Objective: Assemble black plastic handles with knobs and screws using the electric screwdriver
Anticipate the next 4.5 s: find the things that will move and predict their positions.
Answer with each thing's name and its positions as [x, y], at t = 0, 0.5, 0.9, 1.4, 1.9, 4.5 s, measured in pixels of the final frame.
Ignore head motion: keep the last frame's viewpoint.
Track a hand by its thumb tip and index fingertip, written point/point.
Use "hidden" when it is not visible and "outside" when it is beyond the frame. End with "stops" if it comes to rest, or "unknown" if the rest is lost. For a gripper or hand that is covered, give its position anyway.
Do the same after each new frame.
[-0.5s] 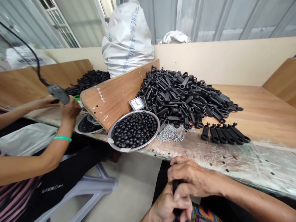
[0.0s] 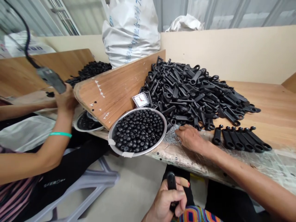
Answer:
black plastic handle: [173, 190] [176, 194] [181, 187] [171, 177] [173, 186] [173, 198]
left hand: [182, 196]/[187, 188] [186, 196]/[188, 187] [193, 188]/[194, 186] [182, 175]/[183, 176] [184, 184]/[184, 178] [184, 200]/[185, 195]
right hand: [180, 137]/[179, 138] [188, 134]/[188, 139] [197, 175]/[200, 183] [197, 153]/[195, 156] [198, 148]/[196, 151] [148, 125]/[141, 123]

